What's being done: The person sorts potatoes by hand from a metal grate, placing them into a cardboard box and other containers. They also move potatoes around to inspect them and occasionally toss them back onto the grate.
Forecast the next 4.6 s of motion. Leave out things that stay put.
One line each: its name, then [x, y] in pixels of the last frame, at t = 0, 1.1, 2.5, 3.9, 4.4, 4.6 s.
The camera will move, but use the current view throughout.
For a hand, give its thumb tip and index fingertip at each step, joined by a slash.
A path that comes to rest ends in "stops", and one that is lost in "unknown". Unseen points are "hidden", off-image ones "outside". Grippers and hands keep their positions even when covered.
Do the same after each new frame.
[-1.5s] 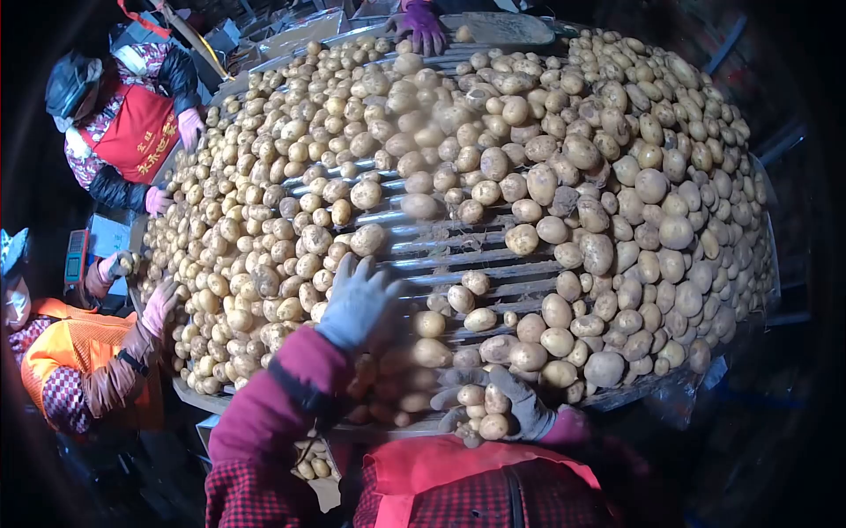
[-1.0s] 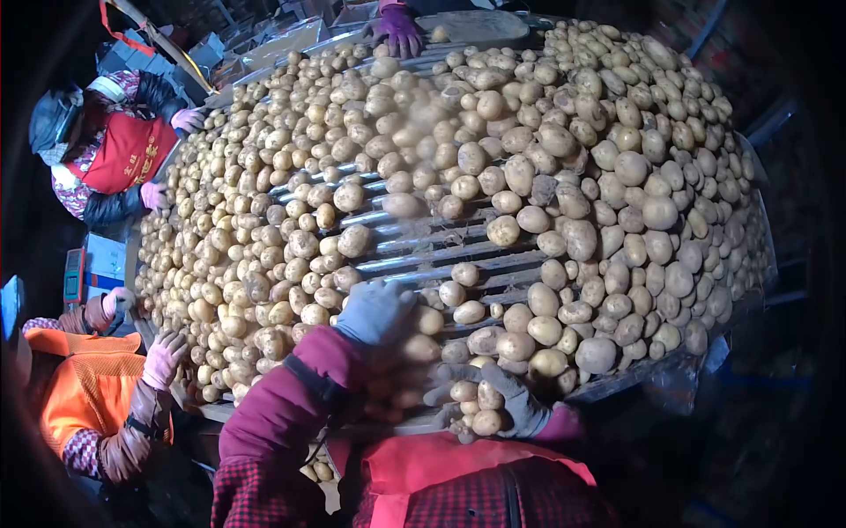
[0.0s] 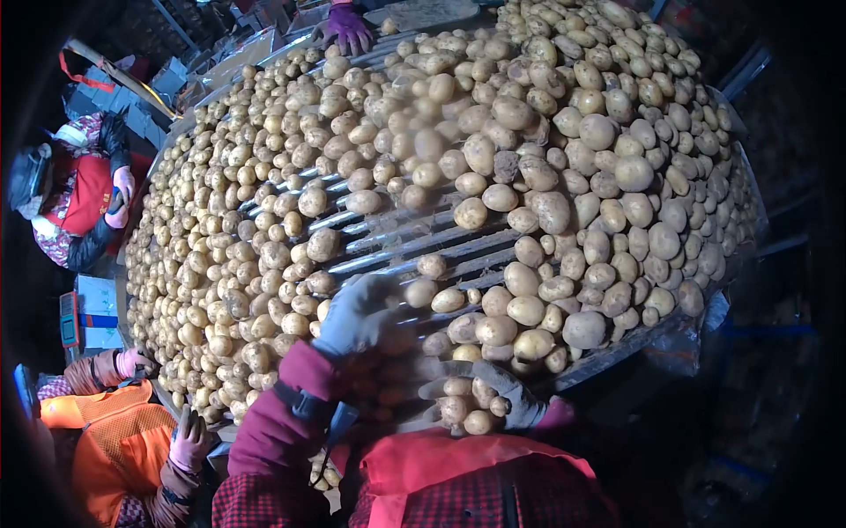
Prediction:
handful of small potatoes: [469, 404] [460, 415] [437, 443] [452, 408] [406, 342] [361, 363]
left hand: [401, 311]/[396, 284] [458, 293]/[462, 290] [336, 336]/[338, 308] [409, 409]/[397, 369] [340, 377]/[325, 345] [347, 386]/[304, 353]
right hand: [476, 394]/[436, 371] [465, 419]/[427, 393] [450, 412]/[406, 436] [457, 390]/[416, 381] [413, 290]/[384, 308] [376, 316]/[351, 324]

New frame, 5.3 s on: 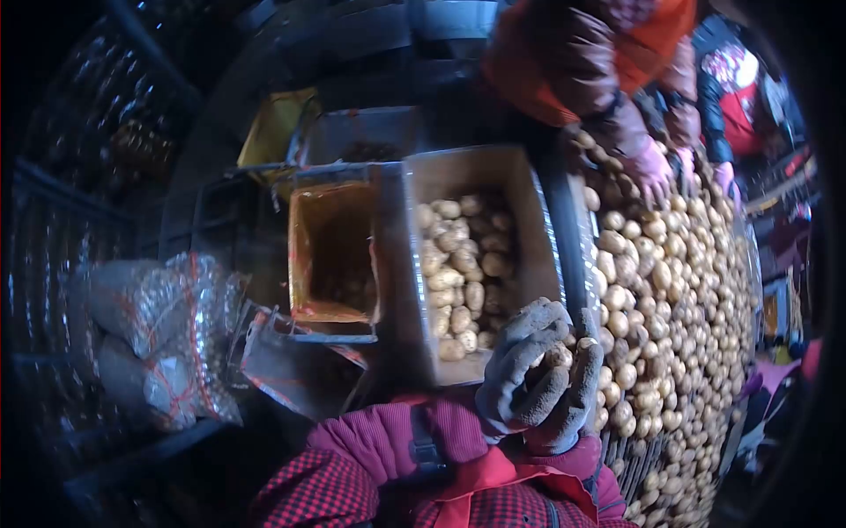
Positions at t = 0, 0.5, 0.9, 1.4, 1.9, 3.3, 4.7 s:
handful of small potatoes: [555, 359] [389, 274] hidden hidden hidden hidden hidden
left hand: [559, 365]/[558, 323] [401, 276]/[379, 253] [346, 195]/[330, 182] [593, 338]/[611, 302] [649, 364]/[679, 339] [660, 368]/[674, 360] [657, 391]/[660, 387]
right hand: [585, 349]/[571, 315] [388, 294]/[402, 237] [465, 190]/[457, 181] [602, 370]/[601, 345] [609, 444]/[618, 427] [671, 429]/[681, 418] [647, 496]/[654, 488]

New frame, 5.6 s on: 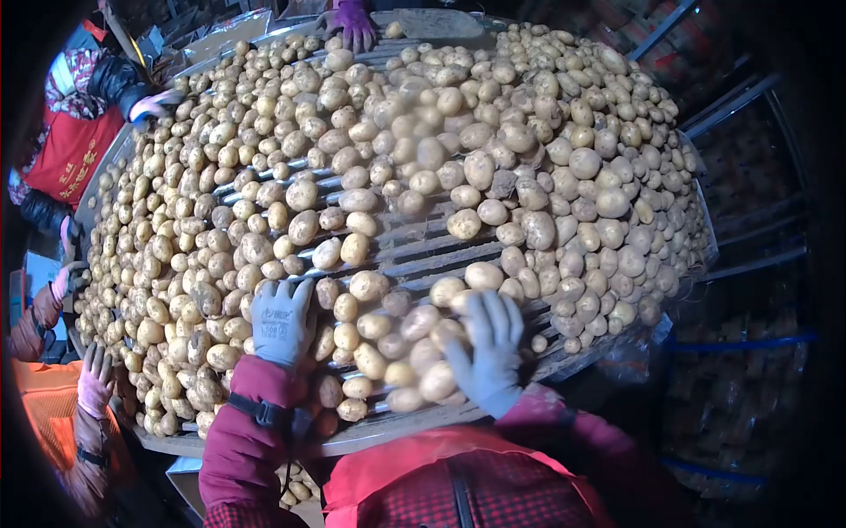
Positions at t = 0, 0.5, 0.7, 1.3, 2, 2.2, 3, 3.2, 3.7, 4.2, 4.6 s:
yellow-green potato: hidden [319, 321] [319, 321] [319, 321] [306, 327] [283, 379] outside outside hidden hidden hidden
few tiny potatoes: hidden hidden hidden hidden [427, 402] [415, 407] [349, 494] [333, 511] [342, 513] [434, 460] [493, 333]
left hand: [311, 304]/[310, 281] [302, 306]/[305, 282] [304, 307]/[307, 280] [284, 315]/[275, 294] [328, 336]/[292, 308] [310, 384]/[266, 350] outside outside outside [394, 429]/[383, 395] [373, 371]/[372, 337]
right hand: [446, 339]/[472, 297] [517, 224]/[542, 185] [510, 222]/[540, 185] [419, 294]/[420, 247] [425, 373]/[395, 372] [414, 390]/[381, 381] [316, 484]/[316, 480] [297, 508]/[304, 498] [315, 507]/[314, 499] [414, 451]/[395, 452] [497, 351]/[473, 337]

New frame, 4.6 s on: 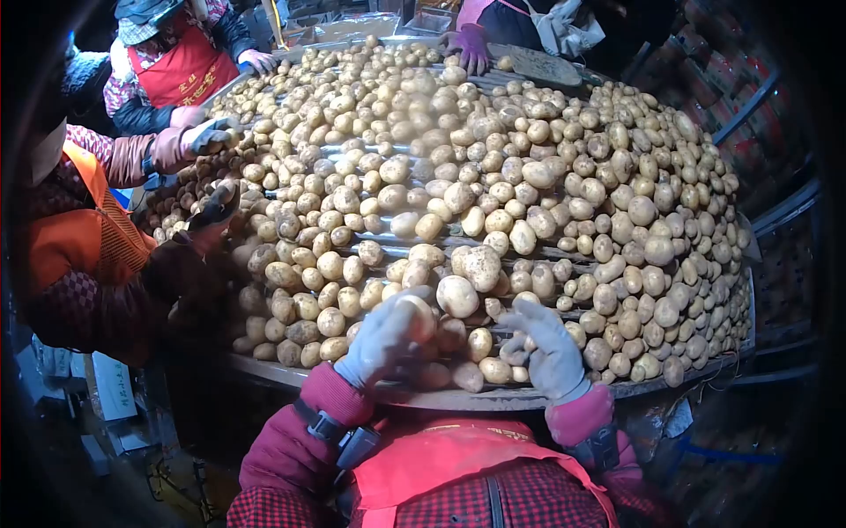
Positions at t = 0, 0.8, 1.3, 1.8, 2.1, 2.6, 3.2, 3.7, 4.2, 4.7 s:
large smooth round potato: [457, 296] [457, 296] [441, 321] [370, 415] [328, 469] [261, 510] hidden hidden hidden hidden
large scabby potato: [478, 268] [478, 268] [453, 286] [351, 385] [302, 455] [242, 512] hidden hidden hidden hidden
pale oval potato: hidden hidden hidden hidden hidden hidden hidden hidden [265, 389] [244, 442]
left hand: [415, 311]/[422, 292] [392, 304]/[375, 255] [458, 327]/[429, 265] [322, 403]/[348, 369] [287, 479]/[289, 436] [237, 516]/[234, 514] [349, 301]/[351, 269] [335, 329]/[348, 311] [263, 397]/[262, 357] [224, 433]/[233, 417]
right hand: [525, 335]/[508, 315] [495, 258]/[476, 240] [473, 274]/[452, 257] [365, 389]/[346, 369] [310, 456]/[294, 444] [325, 449]/[321, 445] [452, 376]/[436, 359] [433, 382]/[421, 362] [399, 376]/[390, 361] [368, 343]/[360, 344]

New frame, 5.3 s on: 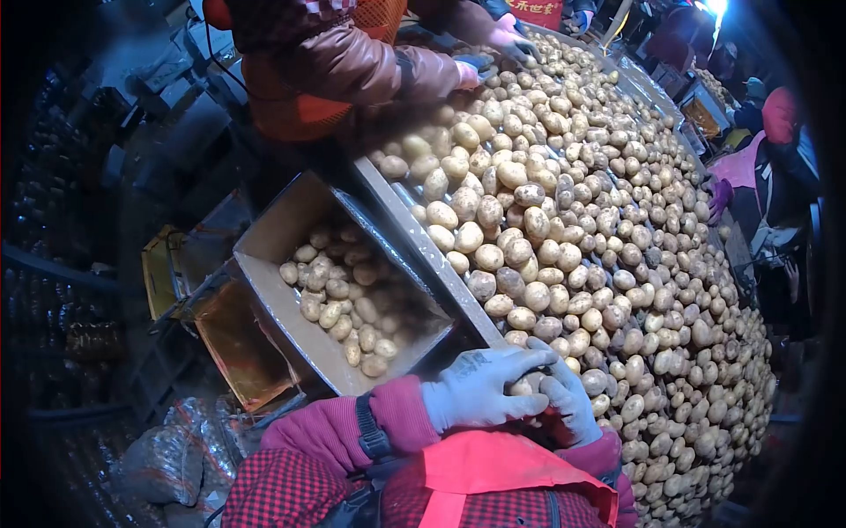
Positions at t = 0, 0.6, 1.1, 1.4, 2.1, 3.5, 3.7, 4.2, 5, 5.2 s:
oblong blemished potato: [526, 387] [578, 388] [597, 352] [612, 337] [612, 316] [614, 317] [612, 318] [611, 318] [618, 311] [619, 310]
left hand: [538, 406]/[551, 351] [606, 343]/[606, 333] [597, 301]/[597, 271] [559, 245]/[562, 194] [498, 142]/[493, 115] [341, 266]/[324, 249] [382, 264]/[363, 229] [559, 242]/[582, 217] [439, 179]/[433, 170] [443, 165]/[439, 162]
right hand: [544, 377]/[528, 346] [609, 352]/[575, 350] [600, 355]/[587, 340] [616, 337]/[605, 328] [619, 317]/[601, 314] [620, 315]/[607, 325] [620, 316]/[607, 325] [619, 321]/[604, 318] [628, 307]/[610, 314] [628, 307]/[611, 314]

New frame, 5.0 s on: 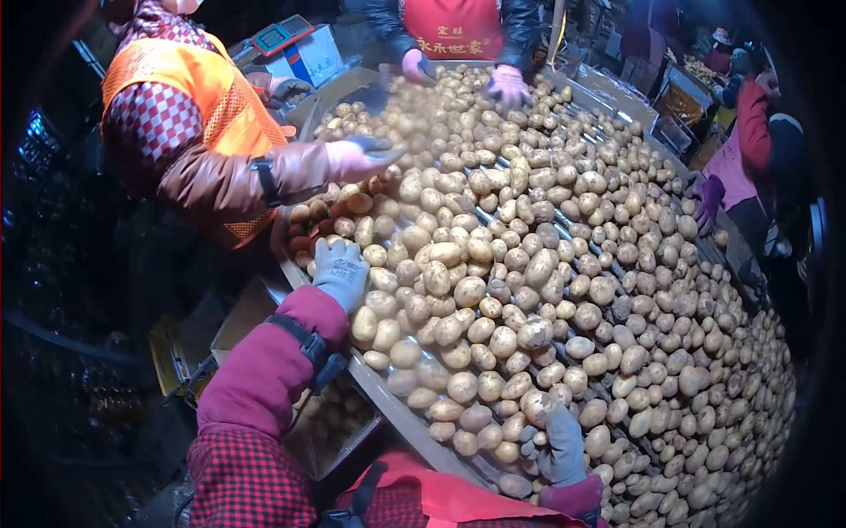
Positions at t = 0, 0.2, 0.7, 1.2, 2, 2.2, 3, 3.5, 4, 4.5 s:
few small tan potatoes: hidden hidden hidden [501, 444] [500, 451] [507, 450] [552, 447] stops
left hand: [359, 276]/[355, 267] [365, 260]/[365, 254] [368, 273]/[366, 266] [428, 380]/[410, 328] [344, 312]/[344, 304] [342, 312]/[343, 305] [549, 397]/[583, 366] [493, 267]/[520, 239] [507, 385]/[539, 366] [456, 267]/[465, 238]
right hand: [551, 402]/[532, 408] [551, 402]/[533, 409] [557, 424]/[557, 393] [544, 417]/[509, 410] [520, 423]/[511, 425] [515, 440]/[506, 413] [576, 432]/[545, 427] [589, 430]/[550, 422] [583, 428]/[550, 419] [588, 427]/[556, 418]

